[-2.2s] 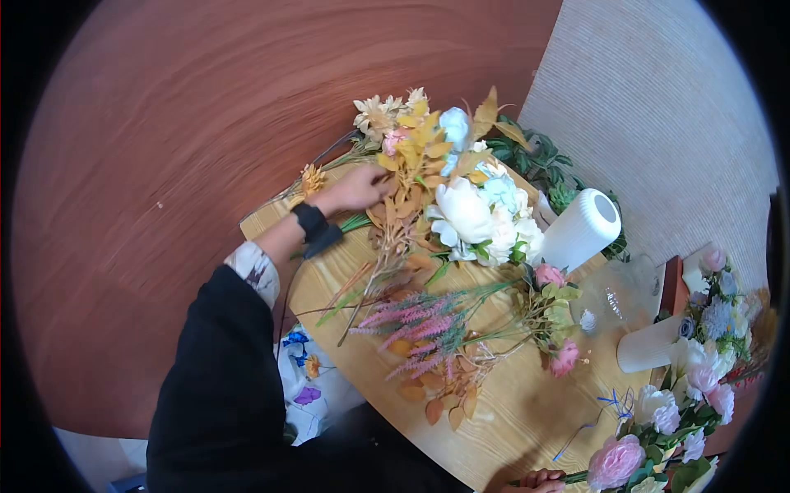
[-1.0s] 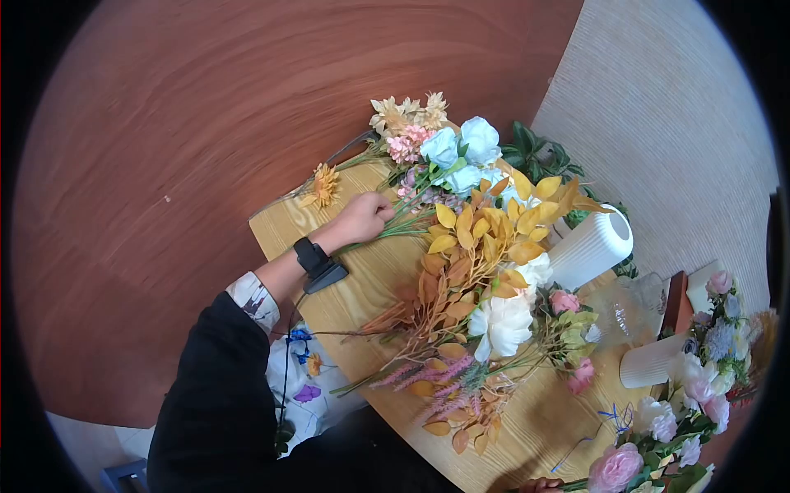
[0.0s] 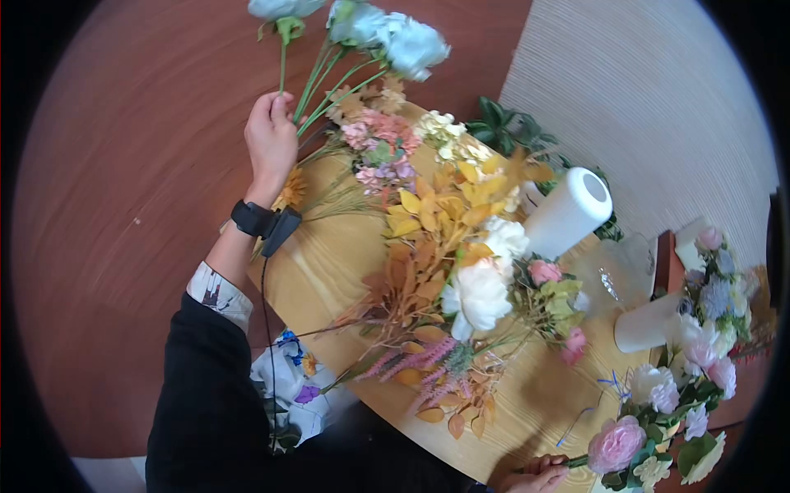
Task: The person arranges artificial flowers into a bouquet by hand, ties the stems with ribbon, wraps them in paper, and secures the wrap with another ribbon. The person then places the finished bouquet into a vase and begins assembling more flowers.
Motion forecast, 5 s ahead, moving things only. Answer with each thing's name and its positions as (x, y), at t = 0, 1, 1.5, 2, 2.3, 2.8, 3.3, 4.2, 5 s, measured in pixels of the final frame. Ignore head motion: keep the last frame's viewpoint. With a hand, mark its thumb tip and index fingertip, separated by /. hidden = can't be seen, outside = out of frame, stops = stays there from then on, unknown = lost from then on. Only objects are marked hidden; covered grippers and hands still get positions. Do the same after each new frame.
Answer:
pink and white flower bouquet: (667, 404) (662, 408) (663, 405) (661, 412) (658, 419) (643, 404) (641, 398) (652, 419) (653, 426)
yellow and orange leaf branch: (430, 240) (430, 240) (430, 240) (430, 240) (430, 240) (430, 240) (430, 240) (430, 240) (432, 270)
light blue rose bunch: (343, 49) (441, 125) stops
purple rose bunch: (380, 173) (336, 100) (321, 82) (326, 97) (367, 118) (619, 390) (566, 428) (386, 158) (401, 223)
left hand: (282, 97)/(294, 99) (320, 154)/(326, 155) (309, 158)/(315, 149) (311, 173)/(315, 157) (325, 196)/(323, 180) (479, 420)/(505, 395) (529, 455)/(535, 447) (335, 217)/(341, 226) (394, 319)/(396, 308)
right hand: (567, 467)/(556, 460) (559, 470)/(554, 461) (550, 468)/(548, 457) (561, 470)/(551, 465) (564, 471)/(554, 466) (567, 465)/(558, 456) (528, 467)/(522, 458) (560, 482)/(547, 483) (569, 479)/(553, 482)

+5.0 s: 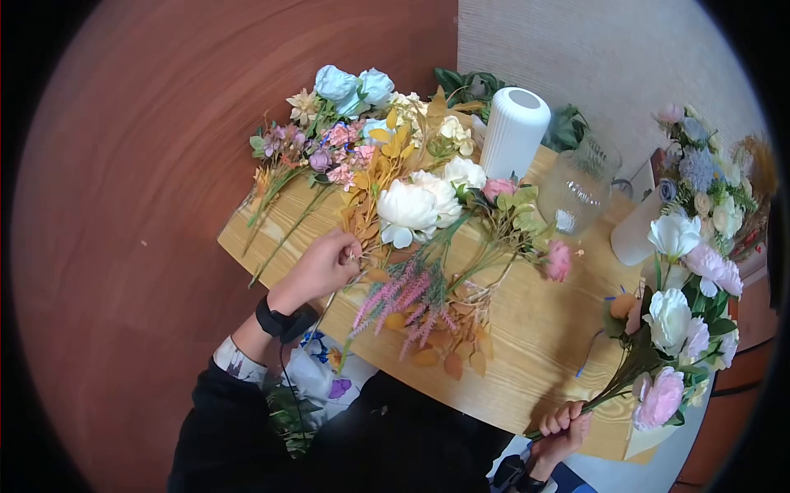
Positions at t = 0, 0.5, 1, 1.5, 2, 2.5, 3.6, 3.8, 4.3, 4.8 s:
pink and white flower bouquet: (676, 327) (673, 327) (660, 321) (674, 340) (678, 349) (666, 339) (671, 325) (676, 343) (664, 340) (664, 331)
yellow and orange leaf branch: (368, 200) (315, 124) (371, 147) stops
dusty pink rose bunch: (516, 224) (516, 224) (528, 229) (508, 265) (511, 304) (514, 331) (537, 347) (511, 236) (525, 348) (531, 344)
left hand: (356, 258)/(356, 249) (308, 186)/(309, 176) (484, 276)/(469, 267) (461, 304)/(467, 281) (460, 315)/(470, 295) (481, 353)/(495, 333) (498, 360)/(498, 347) (541, 341)/(540, 329) (512, 366)/(519, 353) (497, 369)/(512, 350)
right hand: (592, 410)/(574, 416) (589, 412)/(574, 415) (572, 407)/(568, 401) (576, 411)/(577, 400) (577, 404)/(584, 386) (554, 401)/(566, 384) (523, 389)/(536, 376) (548, 392)/(575, 369) (525, 409)/(551, 393) (518, 382)/(534, 371)

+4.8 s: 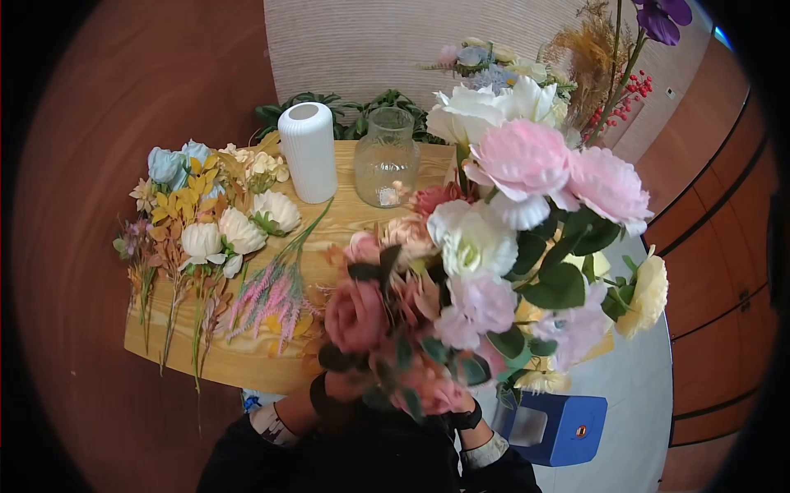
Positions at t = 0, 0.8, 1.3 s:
pink and white flower bouquet: (533, 240) (566, 254) (561, 244)
dusty pink rose bunch: (393, 314) (159, 165) (178, 219)
left hand: (379, 349)/(383, 327) (164, 224)/(166, 226) (238, 249)/(239, 243)
right hand: (415, 351)/(422, 335) (473, 346)/(462, 346) (482, 342)/(470, 345)

